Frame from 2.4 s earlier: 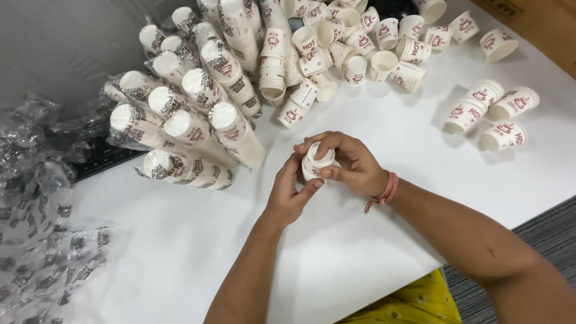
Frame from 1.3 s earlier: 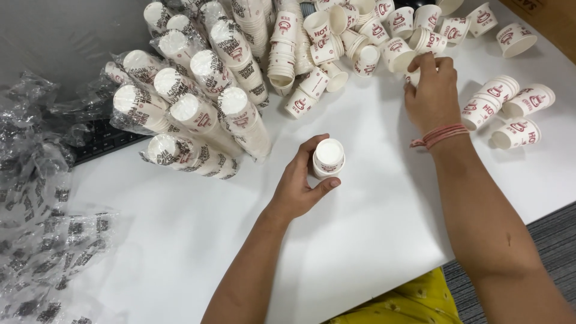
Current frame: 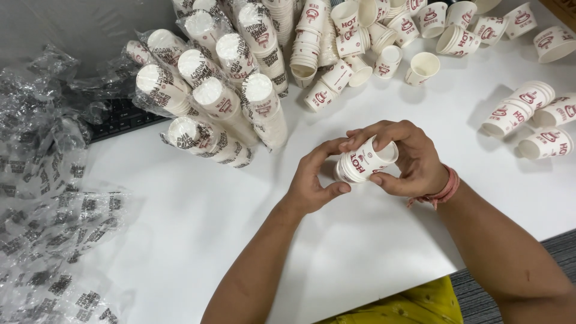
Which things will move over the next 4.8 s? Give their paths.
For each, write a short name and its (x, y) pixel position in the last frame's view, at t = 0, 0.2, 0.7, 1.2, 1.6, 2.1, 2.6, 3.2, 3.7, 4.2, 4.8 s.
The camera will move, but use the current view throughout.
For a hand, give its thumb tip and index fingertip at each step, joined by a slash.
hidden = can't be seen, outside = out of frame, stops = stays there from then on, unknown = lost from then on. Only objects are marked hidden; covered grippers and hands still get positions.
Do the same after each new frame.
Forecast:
white paper cup with red print: (372, 157) (369, 159) (368, 158) (366, 161) (364, 162) (359, 167) (390, 150) (363, 167) (364, 166) (358, 154) (358, 157)
white paper cup with red print: (422, 69) (422, 69) (422, 69) (422, 69) (422, 69) (422, 69) (422, 69) (422, 69) (405, 79) (389, 130) (407, 144)
left hand: (356, 191)/(350, 144) (360, 184)/(353, 145) (359, 186)/(350, 147) (354, 181)/(350, 151) (358, 186)/(349, 147) (354, 190)/(352, 151) (351, 189)/(351, 152) (369, 201)/(356, 138) (373, 195)/(364, 142) (367, 179)/(359, 140) (366, 178)/(360, 140)
right hand: (373, 178)/(376, 147) (373, 179)/(367, 158) (372, 173)/(373, 147) (372, 177)/(369, 155) (369, 181)/(366, 163) (366, 185)/(364, 170) (397, 171)/(404, 149) (391, 121)/(399, 100) (402, 85)/(409, 79) (396, 145)/(406, 132) (395, 168)/(408, 135)

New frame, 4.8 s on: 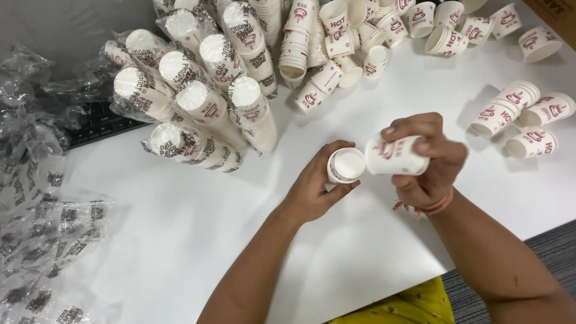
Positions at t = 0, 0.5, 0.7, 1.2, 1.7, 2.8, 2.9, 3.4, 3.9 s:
white paper cup with red print: (397, 155) (351, 165) (354, 165) (352, 156) (359, 157) hidden hidden hidden hidden
white paper cup with red print: (326, 77) (326, 77) (323, 86) (350, 124) (407, 117) (355, 158) (356, 157) hidden hidden
white paper cup with red print: (347, 72) (347, 72) (347, 72) (347, 72) (347, 72) (360, 69) (361, 73) (367, 149) (353, 160)
right hand: (384, 178)/(397, 144) (352, 106)/(361, 71) (330, 101)/(329, 68) (340, 135)/(342, 121) (390, 120)/(405, 96) (353, 88)/(367, 77) (356, 87)/(370, 75) (385, 147)/(398, 116) (377, 109)/(374, 92)

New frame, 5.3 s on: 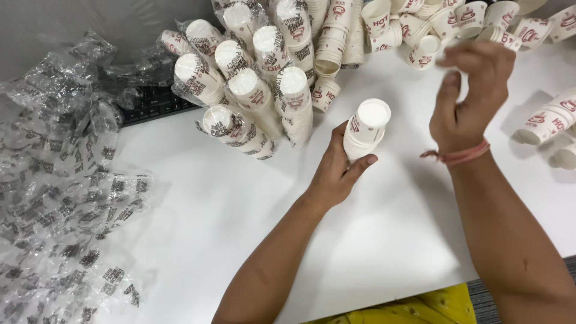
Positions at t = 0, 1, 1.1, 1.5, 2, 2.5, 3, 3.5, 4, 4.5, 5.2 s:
stack of paper cups: (364, 133) (367, 134) (367, 134) (370, 135) (371, 141) (371, 149) (368, 142) (367, 143) (366, 150) (365, 152) (360, 153)
white paper cup with red print: (424, 51) (374, 66) (375, 68) (436, 87) (377, 132) (376, 141) (371, 135) (369, 136) hidden hidden hidden
white paper cup with red print: (325, 94) (325, 94) (325, 94) (325, 94) (325, 94) (324, 101) (354, 82) (375, 68) (377, 131) (383, 132) (375, 134)
left hand: (375, 158)/(357, 125) (372, 158)/(354, 123) (373, 159)/(354, 123) (374, 160)/(357, 125) (378, 163)/(361, 128) (385, 170)/(364, 126) (354, 168)/(355, 120) (358, 167)/(348, 117) (390, 174)/(344, 110) (390, 168)/(349, 105) (384, 162)/(353, 106)
right hand: (443, 83)/(435, 75) (369, 94)/(378, 62) (368, 97)/(371, 73) (433, 91)/(440, 64) (378, 148)/(374, 107) (338, 123)/(321, 100) (360, 88)/(376, 78) (374, 77)/(381, 56) (384, 152)/(366, 115) (395, 158)/(381, 116) (382, 158)/(369, 123)

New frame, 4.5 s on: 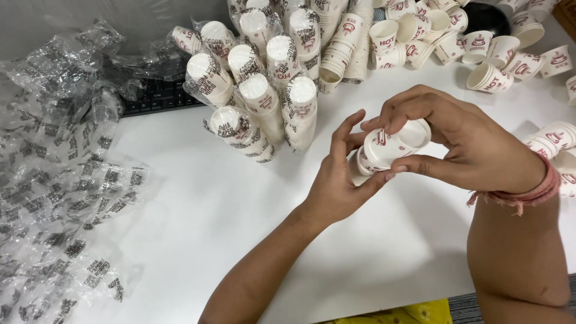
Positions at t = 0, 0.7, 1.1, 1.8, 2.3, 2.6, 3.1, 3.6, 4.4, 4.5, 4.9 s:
stack of paper cups: (369, 160) (364, 161) (365, 163) (366, 164) (365, 166) (368, 164) (374, 160) (382, 157) stops
white paper cup with red print: (396, 142) (386, 143) (388, 153) (385, 154) (387, 154) (401, 148) (383, 153) (392, 148) (396, 153) stops
white paper cup with red print: (450, 47) (450, 47) (450, 47) (450, 47) (450, 47) (450, 47) (450, 47) (433, 61) (447, 69) stops
left hand: (393, 179)/(358, 113) (387, 171)/(361, 114) (390, 181)/(358, 114) (383, 183)/(359, 125) (382, 178)/(367, 139) (384, 179)/(370, 142) (385, 190)/(366, 130) (388, 186)/(379, 136) (388, 189)/(381, 144) stops
right hand: (401, 169)/(391, 127) (387, 168)/(377, 132) (395, 177)/(377, 143) (397, 174)/(374, 148) (404, 169)/(386, 151) (415, 167)/(404, 143) (465, 67)/(465, 47) (420, 78)/(432, 50) (386, 82)/(396, 60) (384, 83)/(396, 64) (373, 95)/(377, 78)

